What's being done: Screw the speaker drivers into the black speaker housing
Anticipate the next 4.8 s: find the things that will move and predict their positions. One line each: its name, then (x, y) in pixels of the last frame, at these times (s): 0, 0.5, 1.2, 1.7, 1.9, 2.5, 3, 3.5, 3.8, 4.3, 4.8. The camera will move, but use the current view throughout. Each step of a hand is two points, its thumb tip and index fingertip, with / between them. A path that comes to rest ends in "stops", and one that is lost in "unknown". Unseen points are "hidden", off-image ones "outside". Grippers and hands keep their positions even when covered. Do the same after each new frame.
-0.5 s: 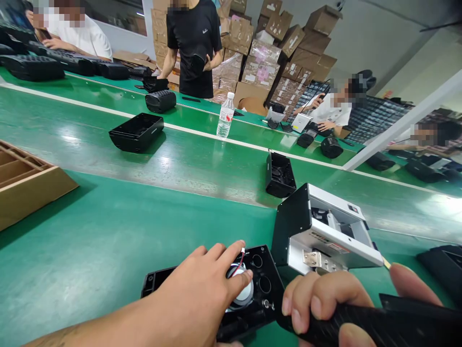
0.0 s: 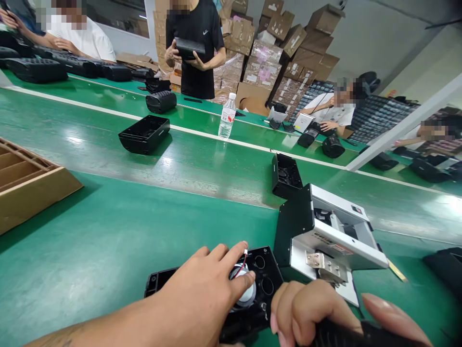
black electric screwdriver: (365, 337) (376, 328) (420, 346) outside outside outside outside (419, 345) outside (415, 341) hidden
black speaker housing with two silver drivers: (217, 303) (214, 304) (217, 307) (217, 307) (217, 307) (212, 310) (213, 306) (212, 305) (213, 302) (214, 303) (203, 281)
left hand: outside/(251, 277) outside/(252, 282) (267, 337)/(268, 261) unknown
right hand: (310, 330)/(318, 282) (322, 325)/(342, 285) (344, 325)/(369, 264) unknown

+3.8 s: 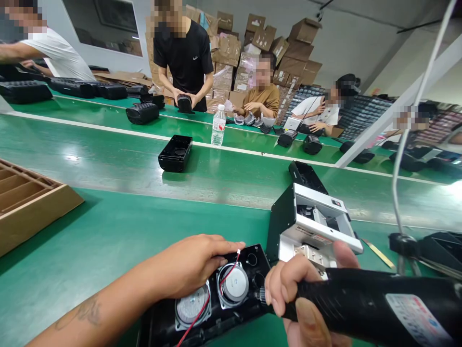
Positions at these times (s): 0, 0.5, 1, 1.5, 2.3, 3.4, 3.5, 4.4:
black electric screwdriver: (365, 304) (359, 301) hidden (414, 268) (360, 325) (342, 324) outside outside
black speaker housing with two silver drivers: (208, 298) (209, 298) (200, 282) (235, 297) stops
left hand: (224, 259)/(250, 249) (226, 260)/(251, 249) (188, 245)/(198, 223) (230, 268)/(239, 258) (228, 274)/(239, 262) (231, 276)/(243, 256) (241, 301)/(253, 298) (219, 336)/(232, 325)
right hand: (312, 294)/(339, 246) (301, 285)/(314, 265) unknown

